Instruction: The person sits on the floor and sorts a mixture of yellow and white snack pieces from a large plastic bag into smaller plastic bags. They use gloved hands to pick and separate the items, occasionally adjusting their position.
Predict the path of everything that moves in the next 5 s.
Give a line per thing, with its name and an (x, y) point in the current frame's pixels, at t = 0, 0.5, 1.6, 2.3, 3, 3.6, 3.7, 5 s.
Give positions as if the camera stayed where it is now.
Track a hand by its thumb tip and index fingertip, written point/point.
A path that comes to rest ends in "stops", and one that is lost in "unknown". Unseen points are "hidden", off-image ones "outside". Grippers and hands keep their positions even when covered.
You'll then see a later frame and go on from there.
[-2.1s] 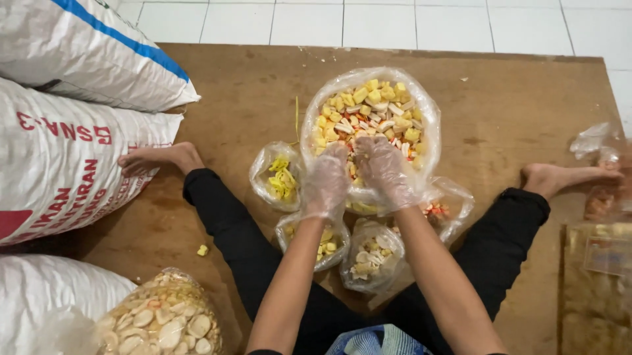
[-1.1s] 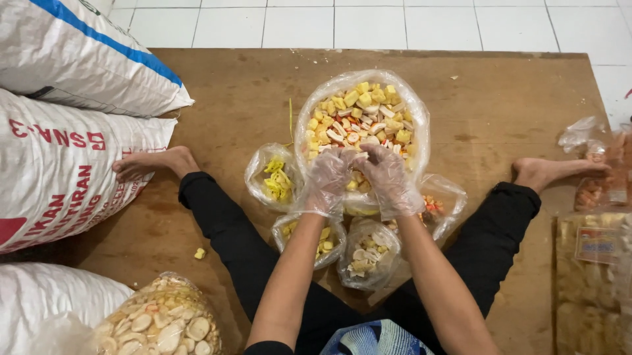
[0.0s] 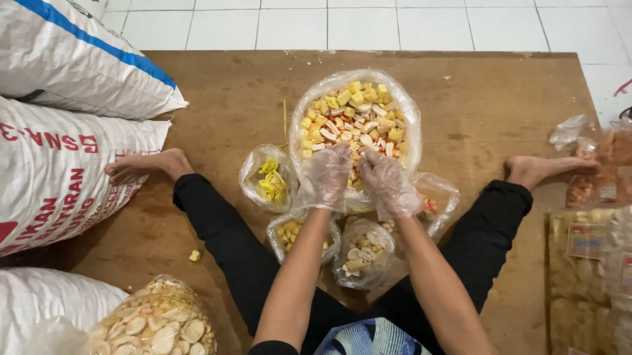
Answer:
left hand: (353, 155)/(353, 148) (339, 156)/(339, 147) (341, 152)/(342, 140) (353, 163)/(354, 159) (343, 160)/(347, 156) (346, 169)/(348, 163) (346, 172)/(349, 165) (325, 167)/(334, 156)
right hand: (361, 163)/(358, 163) (362, 164)/(357, 157) (359, 186)/(360, 182) (341, 167)/(337, 165) (347, 167)/(346, 157) (345, 167)/(346, 158) (345, 165)/(349, 155) (377, 236)/(357, 232)

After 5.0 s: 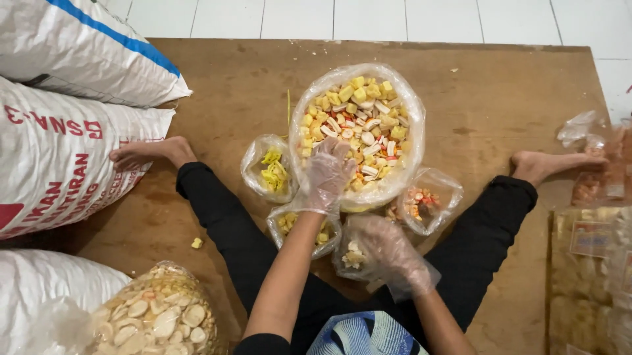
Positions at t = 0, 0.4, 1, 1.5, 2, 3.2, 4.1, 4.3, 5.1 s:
left hand: (328, 158)/(337, 147) (356, 161)/(354, 136) (354, 152)/(357, 146) (338, 126)/(345, 132) (362, 136)/(354, 135) (327, 121)/(338, 121) (382, 134)/(362, 144) (365, 140)/(352, 146) (368, 117)/(386, 109)
right hand: (378, 229)/(358, 224) (363, 167)/(360, 167) (379, 137)/(373, 136) (383, 142)/(372, 138) (376, 144)/(379, 141) (412, 198)/(451, 174) (386, 141)/(384, 139) (384, 134)/(383, 135) (392, 111)/(388, 99)

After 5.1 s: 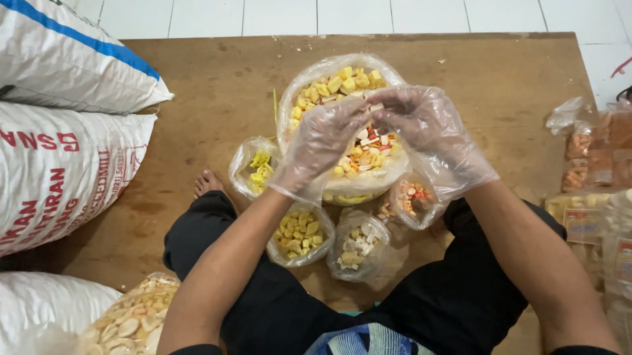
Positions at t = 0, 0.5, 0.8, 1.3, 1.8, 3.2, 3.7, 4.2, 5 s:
white snack piece: (376, 107) (369, 117) (357, 117) (353, 119) (359, 111) (368, 147) (366, 146) (370, 129) (365, 105)
left hand: (351, 119)/(369, 110) (371, 121)/(363, 118) (362, 129)/(357, 120) (355, 135)/(351, 128) (360, 131)/(355, 121) (371, 135)/(375, 100) (372, 130)/(379, 100) (371, 124)/(380, 101) (356, 113)/(350, 102)
right hand: (376, 112)/(371, 99) (373, 123)/(365, 114) (364, 128)/(352, 119) (369, 136)/(355, 131) (362, 129)/(358, 127) (344, 155)/(342, 136) (364, 159)/(352, 148) (383, 143)/(370, 129) (345, 133)/(357, 106)

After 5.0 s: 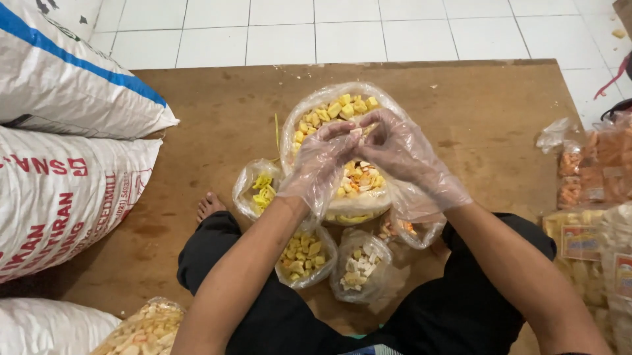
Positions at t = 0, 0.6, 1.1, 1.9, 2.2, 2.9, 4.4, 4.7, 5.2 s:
white snack piece: (365, 130) (360, 133) (369, 146) hidden hidden hidden hidden hidden hidden
left hand: (356, 137)/(350, 127) (358, 137)/(353, 130) (363, 147)/(357, 140) (318, 189)/(321, 194) (319, 178)/(321, 183) (310, 231)/(313, 227) (355, 140)/(360, 139) (356, 135)/(356, 131) (359, 148)/(359, 144)
right hand: (347, 156)/(358, 131) (343, 151)/(342, 133) (365, 157)/(363, 143) (367, 226)/(359, 220) (365, 180)/(358, 167) (363, 176)/(358, 173) (359, 150)/(371, 152) (354, 133)/(365, 153) (360, 133)/(366, 147)

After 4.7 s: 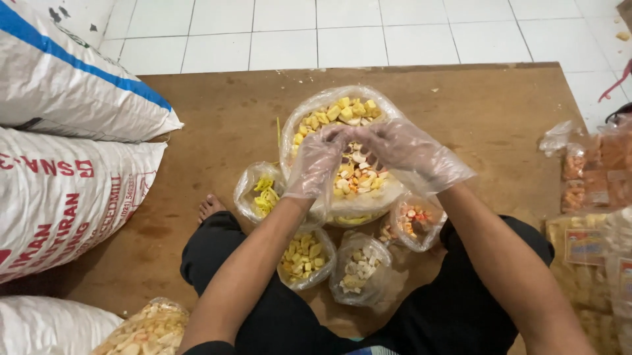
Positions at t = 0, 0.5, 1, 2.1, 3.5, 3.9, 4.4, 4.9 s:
yellow snack piece: hidden hidden hidden hidden hidden (294, 206) (287, 260) hidden
left hand: (351, 138)/(352, 134) (354, 150)/(354, 147) (340, 132)/(331, 134) (342, 136)/(336, 140) (328, 161)/(324, 152) (302, 210)/(303, 202) (290, 265)/(291, 257) (309, 238)/(307, 233)
right hand: (348, 135)/(359, 155) (355, 135)/(360, 149) (360, 163)/(341, 139) (340, 135)/(341, 154) (362, 136)/(367, 159) (388, 125)/(386, 143) (408, 152)/(408, 160) (396, 168)/(397, 158)

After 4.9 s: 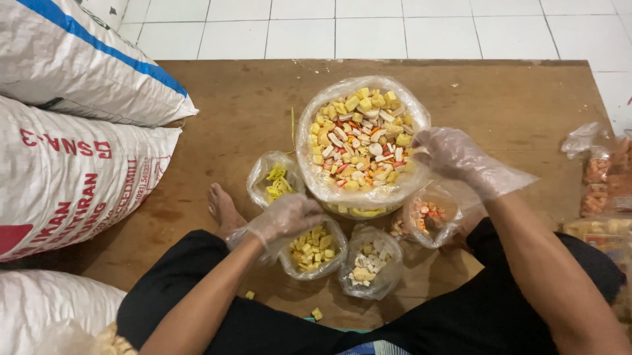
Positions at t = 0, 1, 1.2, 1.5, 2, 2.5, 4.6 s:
left hand: (325, 226)/(323, 221) (325, 155)/(321, 156) (328, 151)/(319, 152) (335, 152)/(329, 155) (337, 148)/(334, 156) (343, 146)/(345, 149) (349, 169)/(342, 174)
right hand: (415, 160)/(417, 150) (376, 136)/(387, 132) (376, 138)/(387, 133) (377, 145)/(388, 141) (375, 146)/(386, 143) (367, 153)/(380, 152) (405, 174)/(414, 174)

